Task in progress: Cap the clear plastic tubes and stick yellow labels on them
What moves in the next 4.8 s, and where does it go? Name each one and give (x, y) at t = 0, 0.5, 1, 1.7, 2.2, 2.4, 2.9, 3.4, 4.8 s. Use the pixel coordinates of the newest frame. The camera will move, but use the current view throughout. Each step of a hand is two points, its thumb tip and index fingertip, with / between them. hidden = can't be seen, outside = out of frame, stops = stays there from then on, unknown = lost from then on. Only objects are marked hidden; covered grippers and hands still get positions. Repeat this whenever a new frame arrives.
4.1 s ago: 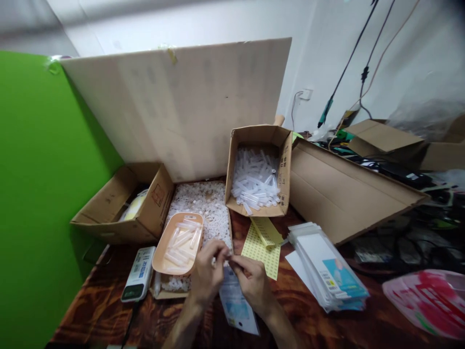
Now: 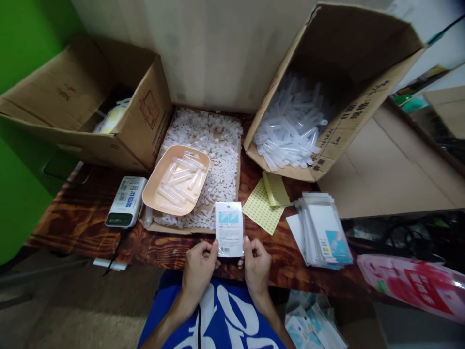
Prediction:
white and blue plastic packet: (229, 230) (223, 239) (257, 261) hidden hidden hidden hidden hidden hidden
folded yellow label sheet: (275, 189) (275, 189) (275, 189) (275, 189) (266, 210) (254, 214) (259, 232) stops
clear plastic tube: hidden hidden hidden hidden hidden hidden (264, 191) (260, 197) (249, 200)
left hand: (220, 242)/(218, 257) (232, 254)/(228, 248) (270, 286)/(261, 278) (283, 218)/(282, 209) (251, 207)/(267, 203) (242, 210)/(257, 209) (218, 190)/(227, 191) (225, 194)/(228, 198) (237, 198)/(238, 198)
right hand: (245, 238)/(247, 255) (250, 246)/(252, 245) (283, 269)/(272, 255) outside/(403, 327) (292, 149)/(294, 159) (283, 150)/(292, 165) (269, 190)/(267, 189) (261, 198)/(257, 193) (250, 205)/(252, 205)

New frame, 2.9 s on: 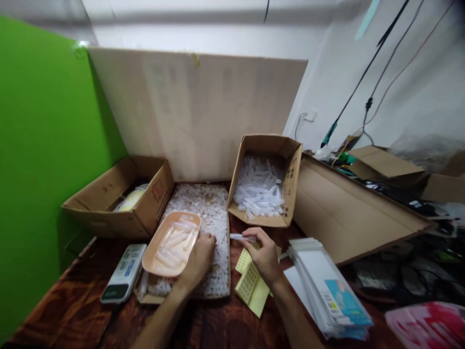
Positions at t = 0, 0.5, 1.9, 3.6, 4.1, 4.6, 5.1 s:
clear plastic tube: (242, 238) (244, 246) (236, 252) (258, 249) (257, 245) (248, 249) (244, 252)
small white cap: hidden hidden hidden hidden (226, 221) (235, 248) (233, 253)
left hand: (210, 246)/(218, 246) (217, 250)/(220, 255) (225, 251)/(226, 250) unknown
right hand: (244, 236)/(244, 236) (245, 247)/(241, 243) (237, 256)/(239, 256) (251, 243)/(250, 246) (253, 245)/(251, 241) (248, 248)/(246, 246) (239, 252)/(239, 251)

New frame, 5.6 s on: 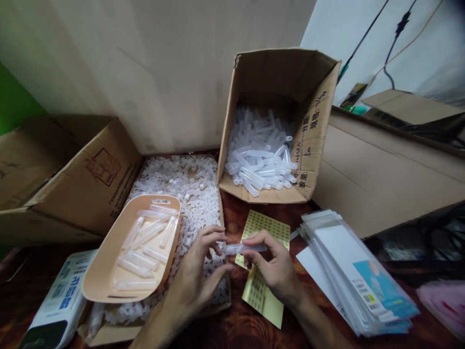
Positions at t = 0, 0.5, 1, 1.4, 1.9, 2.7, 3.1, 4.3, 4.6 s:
folded yellow label sheet: (263, 297) (263, 297) (259, 270) (234, 287) (223, 296) (220, 304) (220, 313) (225, 326) (225, 326)
clear plastic tube: (246, 249) (243, 257) (289, 221) (263, 245) (253, 251) (251, 257) (247, 262) (237, 272) (237, 271)
small white cap: (226, 249) (225, 259) hidden hidden hidden hidden hidden hidden hidden
left hand: (229, 260)/(228, 248) (225, 256)/(229, 261) (241, 263)/(246, 269) (223, 256)/(228, 257) (217, 253)/(220, 263) (221, 255)/(226, 260) (222, 257)/(225, 261) (231, 266)/(231, 274) (230, 265)/(230, 273)
right hand: (243, 251)/(243, 249) (241, 250)/(241, 255) (283, 220)/(276, 222) (242, 247)/(242, 252) (233, 250)/(237, 263) (231, 253)/(229, 260) (228, 259)/(228, 266) (226, 270)/(228, 281) (226, 270)/(229, 281)

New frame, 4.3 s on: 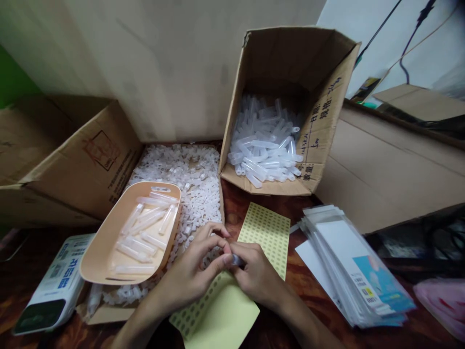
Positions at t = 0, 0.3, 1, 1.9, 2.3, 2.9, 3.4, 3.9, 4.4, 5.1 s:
clear plastic tube: (235, 260) (235, 259) (236, 261) (245, 224) (243, 230) (243, 230) hidden hidden hidden hidden
clear plastic tube: hidden hidden hidden hidden hidden (239, 226) (236, 239) (243, 252) (269, 215) (278, 212)
left hand: (231, 253)/(230, 261) (229, 253)/(229, 260) (231, 252)/(228, 245) (201, 241)/(210, 242) (202, 242)/(209, 248) (211, 239)/(217, 242) (216, 233)/(220, 231) (219, 249)/(228, 248) (226, 233)/(230, 219) unknown
right hand: (225, 258)/(226, 268) (225, 257)/(227, 268) (224, 259)/(219, 265) (243, 227)/(240, 217) (252, 182)/(250, 183) (246, 230)/(249, 226) (236, 244)/(226, 236) (235, 251)/(230, 253) (272, 217)/(265, 217) (279, 213)/(274, 214)

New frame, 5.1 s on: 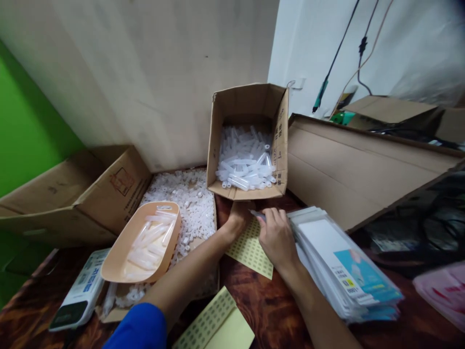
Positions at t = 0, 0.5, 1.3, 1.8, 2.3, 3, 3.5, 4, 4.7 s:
clear plastic tube: (259, 215) (263, 212) (248, 227) (244, 227) stops
right hand: (260, 216)/(256, 217) (264, 216)/(262, 211) (251, 229)/(247, 225) (251, 231)/(244, 228) (253, 232)/(245, 230) (252, 234)/(244, 231) (244, 228)/(245, 233) (245, 228)/(244, 233) (235, 231)/(243, 230)

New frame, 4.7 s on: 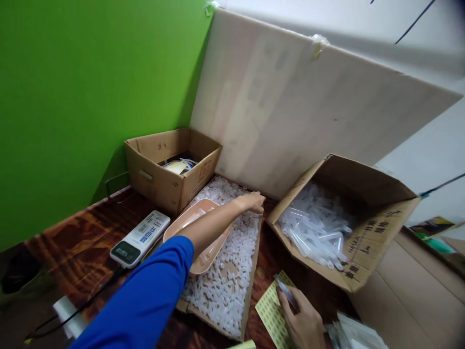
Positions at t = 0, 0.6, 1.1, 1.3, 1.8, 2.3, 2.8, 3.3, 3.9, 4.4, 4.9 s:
folded yellow label sheet: (246, 345) (246, 345) (246, 345) (246, 345) (246, 345) (246, 345) (246, 345) (246, 345) (249, 331) (248, 327) (248, 333)
clear plastic tube: (286, 292) (285, 295) (275, 294) (279, 294) (267, 300) (265, 302) (270, 305) (301, 302) (301, 320) (286, 317) (285, 324)
small white cap: hidden hidden (256, 223) (268, 281) (258, 294) (256, 295) (260, 295) (286, 288) hidden hidden hidden
left hand: (264, 212)/(263, 208) (271, 209)/(268, 204) (256, 229)/(256, 226) (271, 281)/(275, 274) (260, 285)/(257, 299) (257, 286)/(250, 300) (260, 291)/(249, 308) (260, 345)/(257, 313) (257, 297)/(255, 310) (258, 289)/(259, 300) (259, 292)/(267, 297)
right hand: (280, 290)/(278, 291) (281, 293)/(276, 292) (273, 292)/(267, 283) (279, 295)/(273, 274) (275, 308)/(271, 296) (271, 308)/(268, 303) (268, 308)/(270, 307) (294, 295)/(290, 291) (283, 314)/(274, 303) (269, 300)/(264, 301) (269, 301)/(263, 306)

